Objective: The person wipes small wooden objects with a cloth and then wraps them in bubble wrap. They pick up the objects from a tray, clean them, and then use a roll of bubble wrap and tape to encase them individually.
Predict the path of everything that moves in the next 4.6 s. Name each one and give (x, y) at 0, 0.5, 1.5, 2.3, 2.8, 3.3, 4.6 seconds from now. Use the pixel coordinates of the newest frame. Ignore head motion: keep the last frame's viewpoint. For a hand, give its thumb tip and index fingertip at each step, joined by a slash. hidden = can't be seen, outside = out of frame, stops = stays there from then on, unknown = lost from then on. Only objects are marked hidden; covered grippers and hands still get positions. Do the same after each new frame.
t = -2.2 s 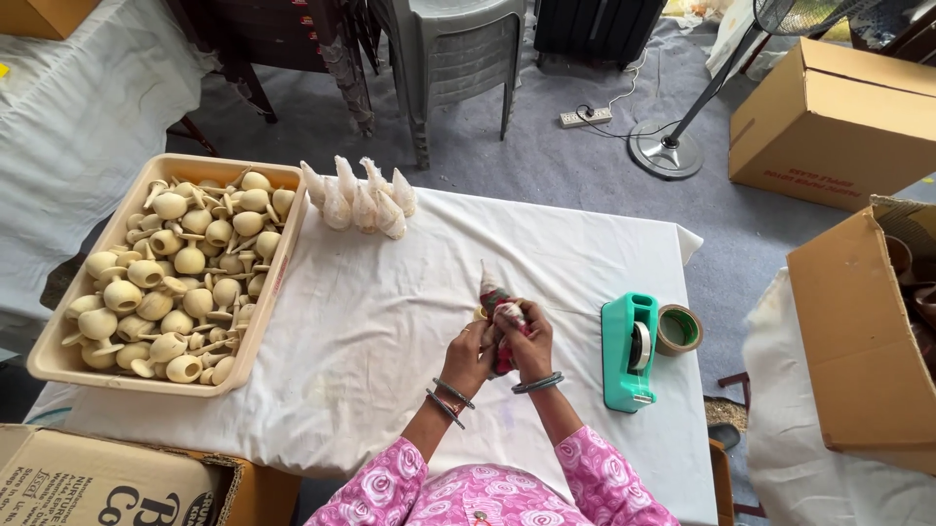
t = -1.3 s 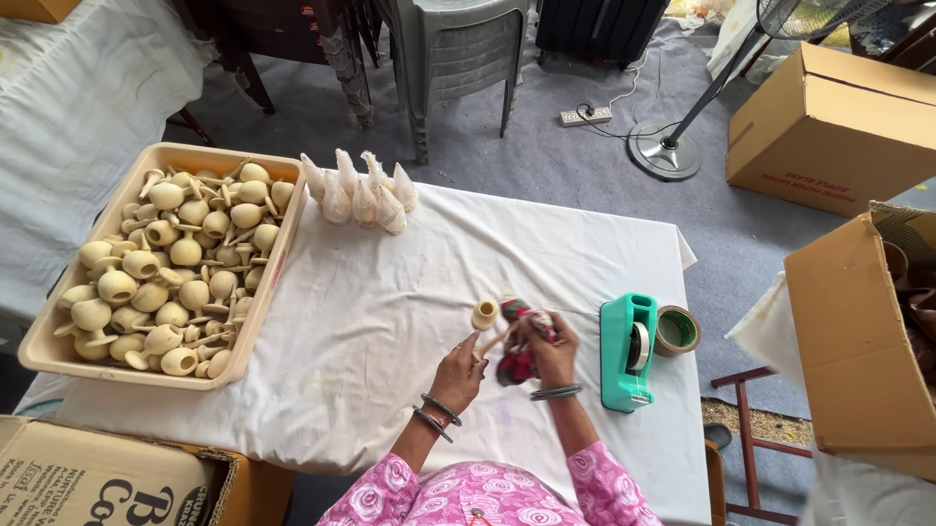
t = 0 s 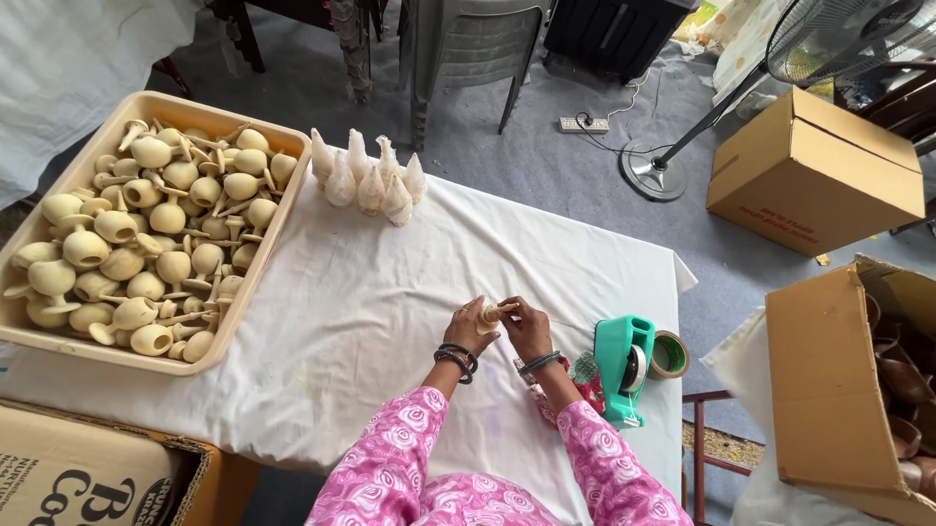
red patterned cloth: (579, 387) (579, 387) (579, 387) (579, 387) (565, 382) (546, 370) (560, 398)
left hand: (499, 337)/(481, 295) (496, 333)/(484, 305) (494, 328)/(477, 293) (496, 322)/(482, 303) (500, 340)/(477, 294) (462, 365)/(449, 342) (427, 386)/(433, 384)
right hand: (499, 311)/(502, 303) (494, 312)/(498, 304) (485, 327)/(495, 294) (491, 320)/(493, 298) (532, 399)/(556, 365) (517, 406)/(523, 370) outside/(575, 521)

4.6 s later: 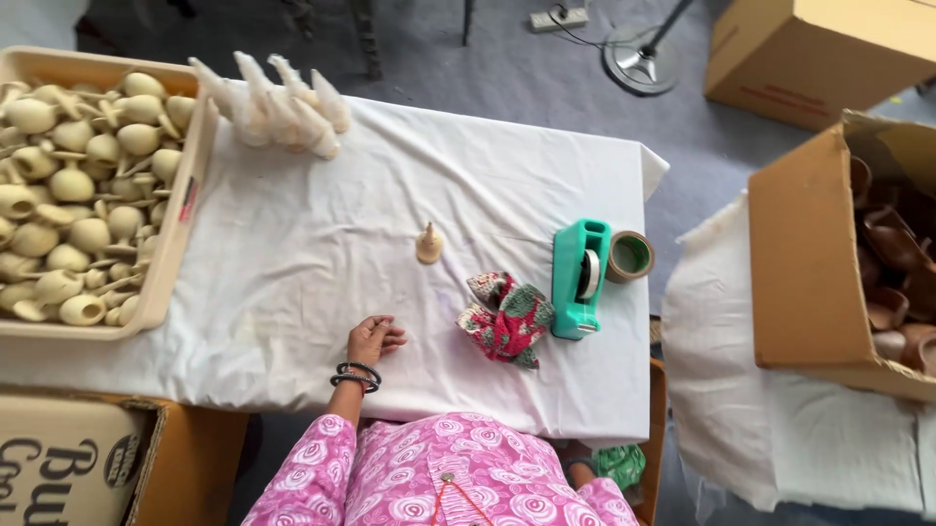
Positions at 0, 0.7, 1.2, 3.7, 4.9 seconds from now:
clear plastic wrap sheet: hidden (656, 426) (499, 326) (426, 300) (386, 297)
left hand: (385, 320)/(393, 318) (415, 292)/(410, 293) (497, 319)/(494, 267) (379, 276)/(395, 279) (296, 297)/(280, 284)
right hand: (539, 438)/(565, 428) (702, 400)/(696, 385) (518, 283)/(512, 268) (641, 424)/(639, 437) (476, 288)/(475, 275)

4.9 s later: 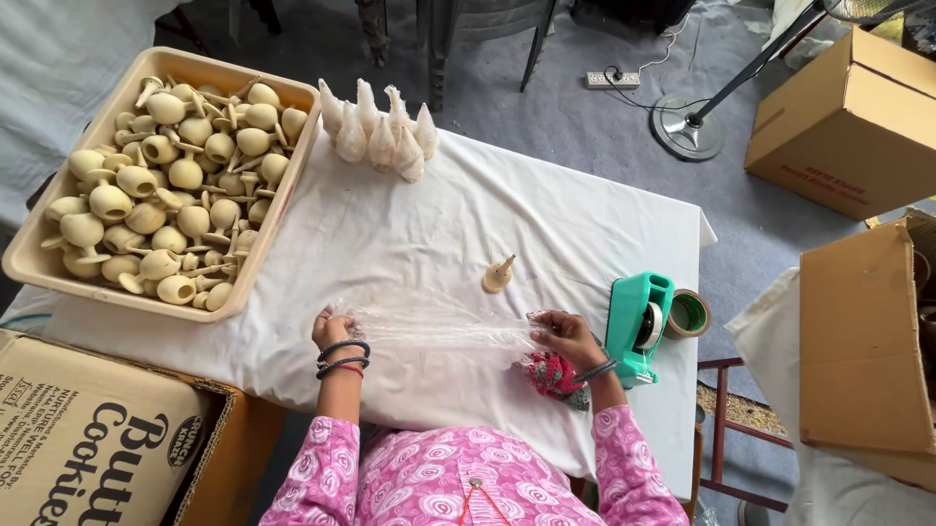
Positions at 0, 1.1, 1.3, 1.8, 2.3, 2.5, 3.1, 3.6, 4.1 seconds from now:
clear plastic wrap sheet: (439, 330) (462, 332) (483, 340) (518, 339) (503, 339) (501, 335) (554, 384) (495, 373) (493, 367)
left hand: (349, 318)/(335, 302) (350, 298)/(352, 277) (418, 298)/(413, 272) (453, 318)/(457, 299) (486, 357)/(481, 331) (511, 358)/(507, 332) (552, 386)/(556, 347) (515, 357)/(505, 311) (510, 340)/(496, 299)
right hand: (533, 335)/(530, 322) (563, 296)/(562, 295) (548, 306)/(572, 283) (456, 337)/(461, 319) (663, 443)/(666, 438) (738, 502)/(737, 502) (650, 446)/(660, 449) (561, 371)/(564, 352) (522, 365)/(521, 312)

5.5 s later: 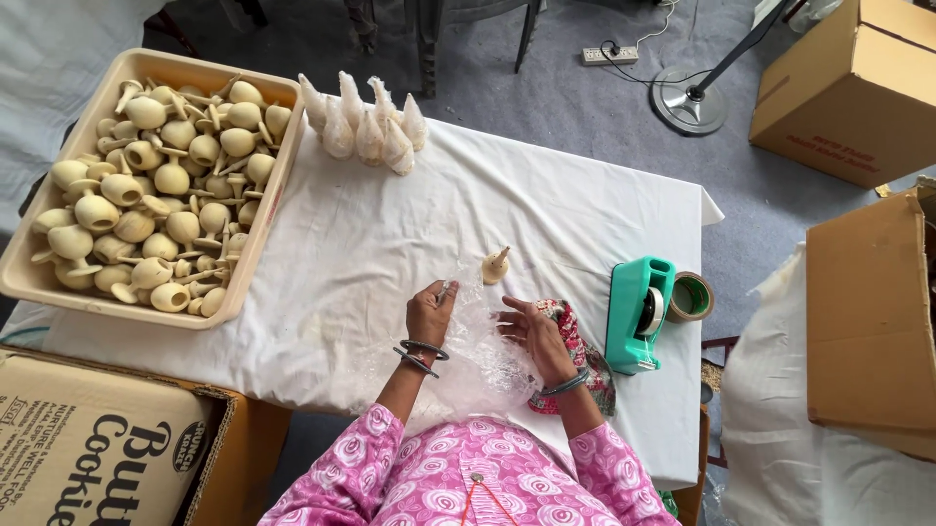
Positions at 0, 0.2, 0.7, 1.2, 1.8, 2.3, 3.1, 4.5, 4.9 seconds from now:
clear plastic wrap sheet: (475, 351) (471, 351) (484, 342) (478, 345) (490, 369) (504, 381) (489, 384) (441, 339) (466, 326)
left hand: (456, 281)/(452, 298) (458, 283)/(453, 296) (444, 277)/(443, 284) (444, 274)/(445, 278) (482, 320)/(479, 308) (506, 330)/(501, 330) (509, 347)/(508, 348) (395, 274)/(394, 277) (451, 280)/(449, 285)
right hand: (522, 313)/(505, 299) (493, 336)/(488, 314) (541, 316)/(535, 328) (534, 315)/(535, 316) (496, 307)/(496, 301) (508, 326)/(508, 324) (518, 325)/(521, 328) (679, 455)/(682, 458) (577, 391)/(579, 369)

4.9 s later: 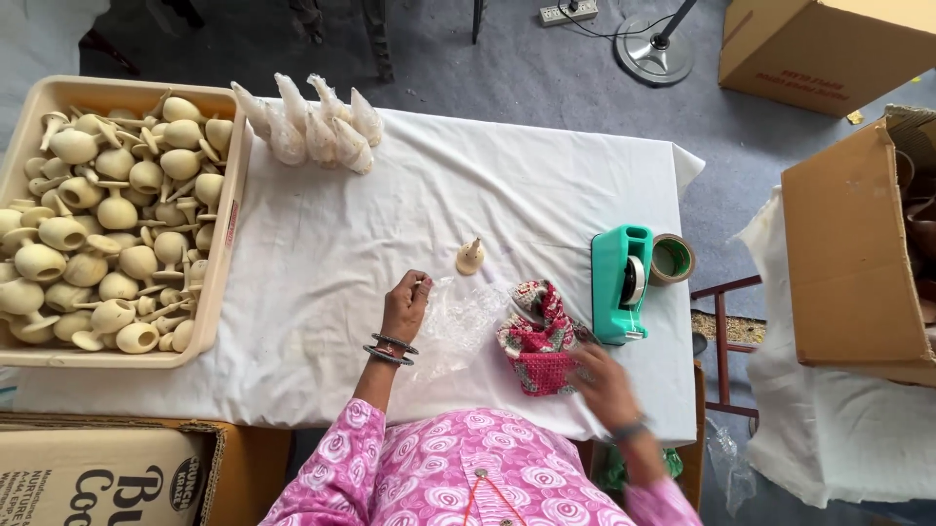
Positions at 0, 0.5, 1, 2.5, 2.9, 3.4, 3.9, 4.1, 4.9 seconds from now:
clear plastic wrap sheet: (450, 324) (423, 346) (426, 340) (425, 346) (436, 356) (440, 372) (422, 381) (424, 381) (473, 372)
left hand: (430, 279)/(428, 284) (403, 276)/(405, 278) (452, 278)/(455, 266) (397, 290)/(391, 313) (426, 289)/(415, 313) (464, 321)/(447, 325) (464, 334)/(456, 335) (474, 336)/(466, 336) (492, 334)/(485, 332)
right hand: (570, 374)/(569, 352) (451, 316)/(448, 306) (473, 312)/(480, 307) (648, 387)/(646, 378) (695, 418)/(706, 421) (531, 336)/(533, 342) (468, 343)/(473, 335) (480, 336)/(485, 331) (509, 314)/(502, 307)

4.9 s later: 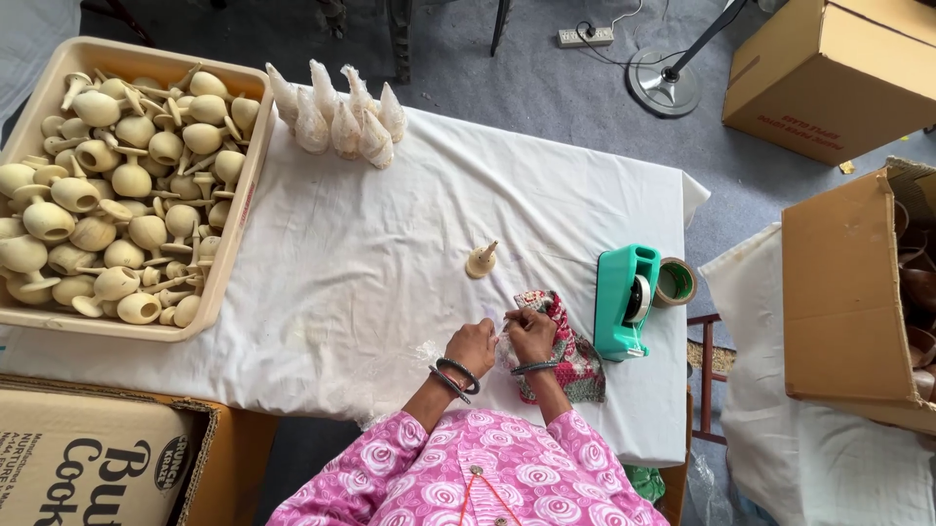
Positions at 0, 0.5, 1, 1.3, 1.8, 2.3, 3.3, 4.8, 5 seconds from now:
clear plastic wrap sheet: (475, 373) (460, 381) (467, 350) (447, 355) (423, 337) (397, 342) (431, 357) (382, 301) (389, 298)
left hand: (497, 335)/(490, 333) (496, 349)/(490, 345) (442, 291)/(434, 293) (443, 283)/(437, 285) (432, 271)/(435, 262) (436, 271)/(433, 272) (455, 288)/(450, 268) (398, 205)/(390, 208) (418, 197)/(410, 207)
right hand: (515, 317)/(508, 310) (517, 321)/(510, 313) (566, 316)/(559, 310) (644, 380)/(642, 373) (696, 427)/(695, 432) (706, 430)/(714, 412) (477, 301)/(476, 300) (406, 289)/(421, 271) (432, 288)/(446, 285)

